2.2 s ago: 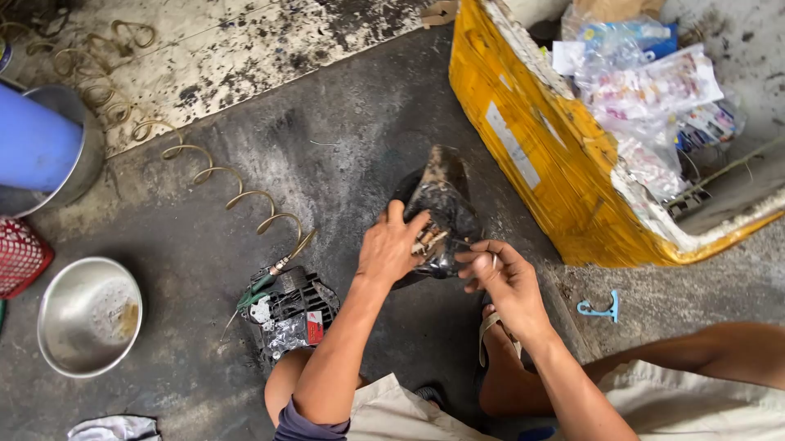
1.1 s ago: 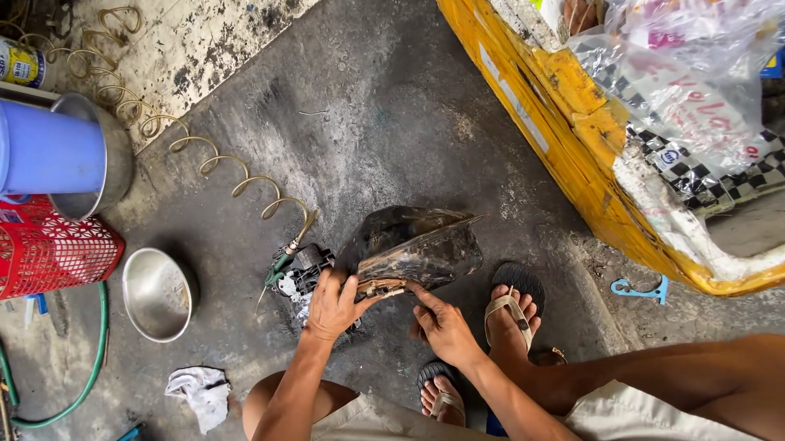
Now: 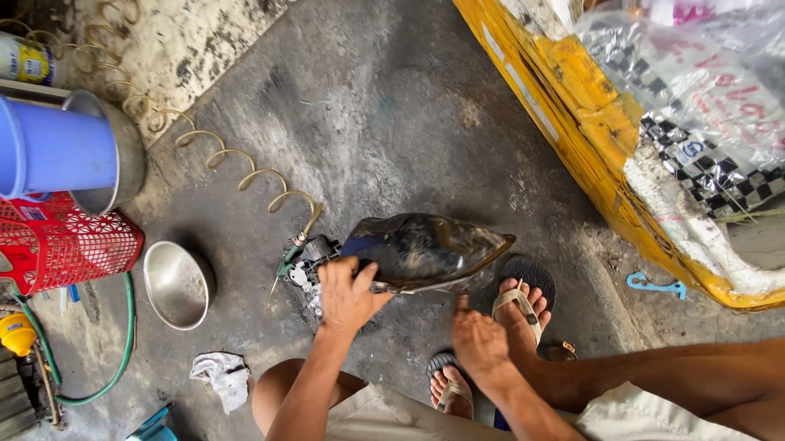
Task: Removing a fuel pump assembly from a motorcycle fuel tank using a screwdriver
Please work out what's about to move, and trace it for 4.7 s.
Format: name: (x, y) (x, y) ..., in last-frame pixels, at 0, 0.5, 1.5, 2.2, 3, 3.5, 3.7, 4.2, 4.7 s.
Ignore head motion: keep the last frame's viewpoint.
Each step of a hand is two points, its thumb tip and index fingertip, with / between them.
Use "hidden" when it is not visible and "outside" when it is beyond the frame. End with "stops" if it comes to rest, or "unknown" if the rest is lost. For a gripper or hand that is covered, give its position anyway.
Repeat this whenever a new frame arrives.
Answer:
thin L-shaped metal driver (hex key): hidden (463, 291) (440, 309) (435, 310) (450, 303) (446, 301) (432, 317) (451, 301) (450, 299)
left hand: (402, 278)/(374, 258) (420, 267)/(366, 229) (418, 269)/(361, 226) (415, 273)/(361, 231) (397, 259)/(373, 220) (390, 263)/(371, 226) (385, 266)/(367, 229) (397, 290)/(356, 248) (406, 289)/(363, 247)
right hand: (471, 332)/(471, 329) (502, 318)/(498, 306) (458, 332)/(454, 315) (438, 335)/(450, 310) (478, 319)/(469, 301) (461, 319)/(461, 302) (435, 343)/(445, 310) (464, 332)/(471, 306) (465, 323)/(462, 297)

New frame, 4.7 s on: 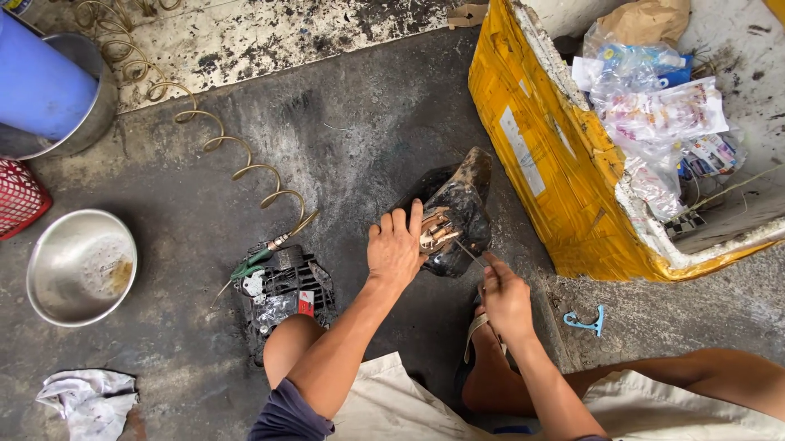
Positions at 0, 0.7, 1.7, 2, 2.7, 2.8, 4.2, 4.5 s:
thin L-shaped metal driver (hex key): (473, 257) (482, 264) (483, 261) (460, 274) stops
left hand: (421, 258)/(415, 199) (422, 259)/(421, 204) (420, 247)/(429, 200) (425, 250)/(429, 201) (417, 244)/(428, 198) (417, 243)/(428, 199) (415, 246)/(436, 207) (418, 246)/(437, 205)
right hand: (486, 274)/(481, 259) (514, 258)/(505, 246) (508, 282)/(501, 290) (473, 291)/(473, 281) (478, 293)/(461, 268) (464, 291)/(465, 264) (463, 294)/(480, 306) (472, 294)/(480, 289)

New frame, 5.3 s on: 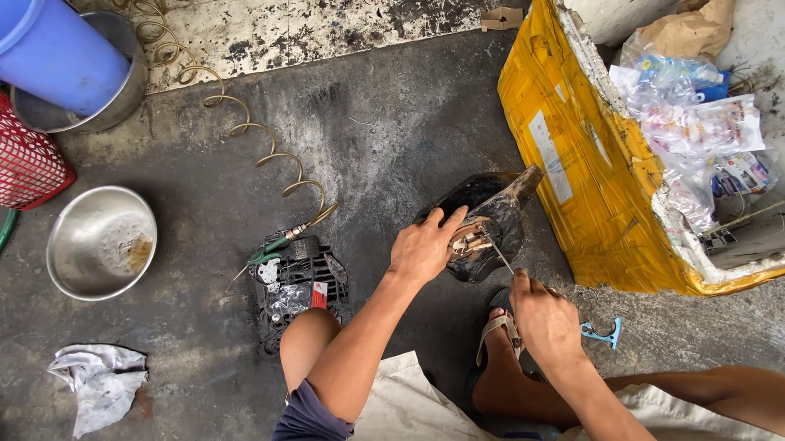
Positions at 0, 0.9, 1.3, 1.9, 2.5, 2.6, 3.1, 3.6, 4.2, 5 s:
black motorcycle fuel tank: (482, 224) (469, 216) (472, 212) (476, 216) (474, 219) (474, 220) (473, 216) (468, 211) (462, 202) (468, 203)
thin L-shaped metal driver (hex key): (503, 258) (504, 291) (459, 270) (445, 261) (445, 268) (447, 271) (452, 270) (454, 264) (467, 255) (462, 262)
left hand: (444, 246)/(460, 203) (430, 233)/(444, 188) (428, 234)/(445, 191) (431, 241)/(456, 202) (428, 240)/(456, 207) (428, 240)/(456, 207) (428, 237)/(454, 202) (426, 234)/(450, 197) (429, 233)/(434, 191) (431, 235)/(440, 194)
right hand: (524, 290)/(528, 267) (490, 327)/(485, 319) (468, 298)/(460, 289) (452, 281)/(441, 280) (455, 294)/(434, 280) (456, 300)/(437, 291) (462, 283)/(451, 295) (459, 280)/(464, 268) (485, 239)/(456, 262) (471, 274)/(470, 275)

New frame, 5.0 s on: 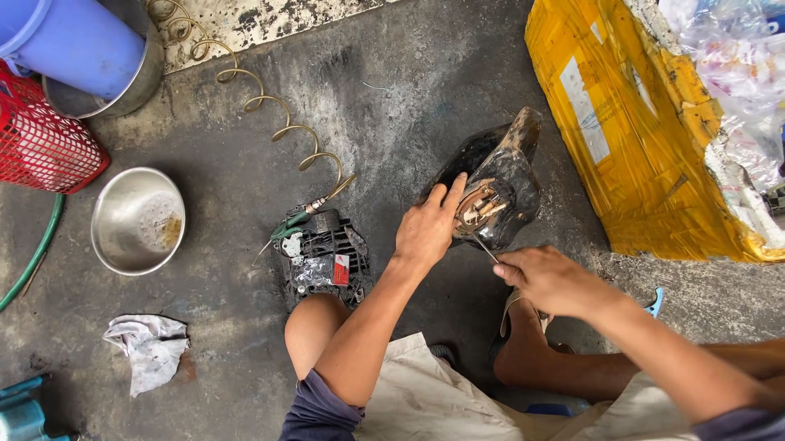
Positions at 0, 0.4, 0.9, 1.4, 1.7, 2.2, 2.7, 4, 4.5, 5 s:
black motorcycle fuel tank: (493, 184) (487, 179) (487, 178) (485, 175) (477, 173) (480, 177) (478, 173) (479, 172) (476, 174) (461, 178)
thin L-shaped metal driver (hex key): (488, 252) (483, 241) (496, 240) (507, 248) (513, 253) (513, 253) (512, 252) (518, 253) (532, 257) (531, 250)
left hand: (453, 221)/(461, 175) (454, 221)/(463, 202) (454, 220)/(455, 213) (453, 219)/(455, 212) (451, 220)/(455, 212) (450, 222)/(455, 207) (446, 223)/(455, 206) (452, 225)/(455, 215) (447, 221)/(449, 214) (412, 189)/(409, 181)
right hand: (499, 266)/(497, 265) (506, 276)/(507, 270) (521, 253)/(518, 244) (510, 246)/(516, 250) (496, 246)/(503, 241) (492, 242)/(499, 240) (489, 244)/(498, 237) (485, 249)/(496, 228) (493, 236)/(498, 224) (527, 247)/(522, 257)

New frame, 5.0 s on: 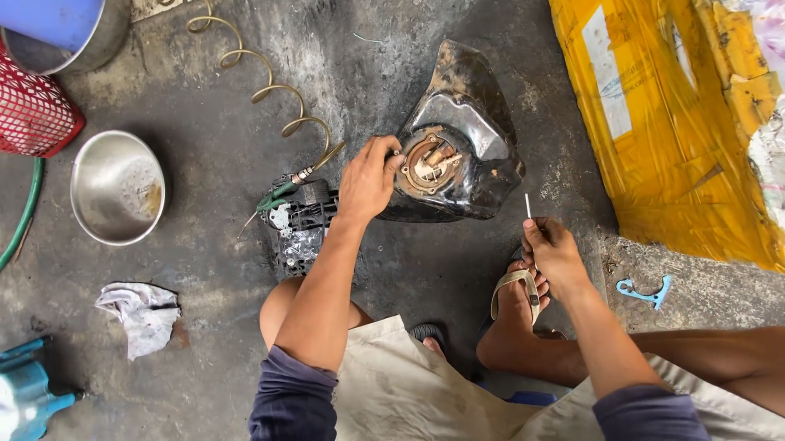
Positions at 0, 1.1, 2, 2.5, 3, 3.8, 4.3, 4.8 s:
black motorcycle fuel tank: (454, 145) (479, 182) (484, 151) (480, 146) (475, 141) (475, 143) (477, 164) (479, 184)
thin L-shaped metal driver (hex key): (530, 223) (478, 217) (473, 182) (529, 191) (508, 196) (486, 194) (491, 208) (497, 243)
left hand: (400, 157)/(398, 147) (434, 152)/(443, 137) (449, 106)/(456, 96) (447, 104)/(454, 91) (429, 102)/(433, 93) (431, 111)/(428, 106) (437, 140)/(434, 134) (439, 169)/(434, 160)
right hand: (526, 219)/(521, 229) (464, 209)/(473, 194) (472, 175)/(497, 166) (497, 178)/(513, 185) (506, 209)/(515, 205) (488, 197)/(479, 195) (501, 233)/(505, 216) (495, 266)/(504, 269)

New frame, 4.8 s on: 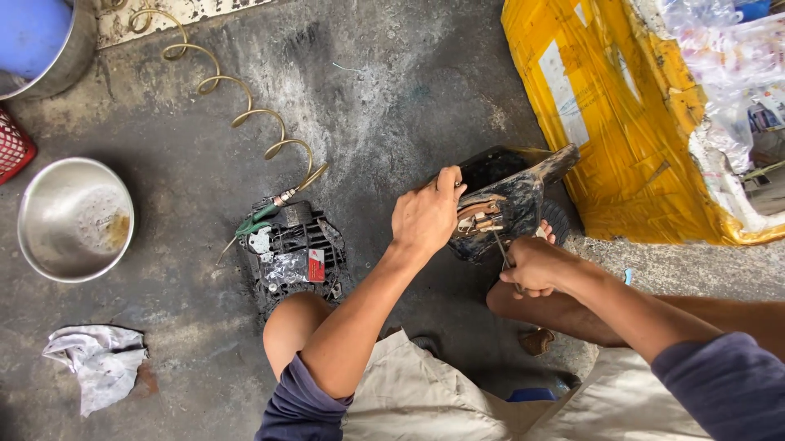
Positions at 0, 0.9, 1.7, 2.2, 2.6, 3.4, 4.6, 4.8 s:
left hand: (461, 188)/(454, 180) (459, 195)/(453, 187) (440, 185)/(445, 179) (467, 241)/(462, 189) (451, 238)/(464, 189) stops
right hand: (506, 279)/(514, 282) (503, 271)/(499, 270) (502, 272)/(501, 270) (503, 274)/(499, 271) (502, 276)/(503, 271) (511, 257)/(507, 264) (514, 273)/(492, 260) (509, 281)/(503, 280)

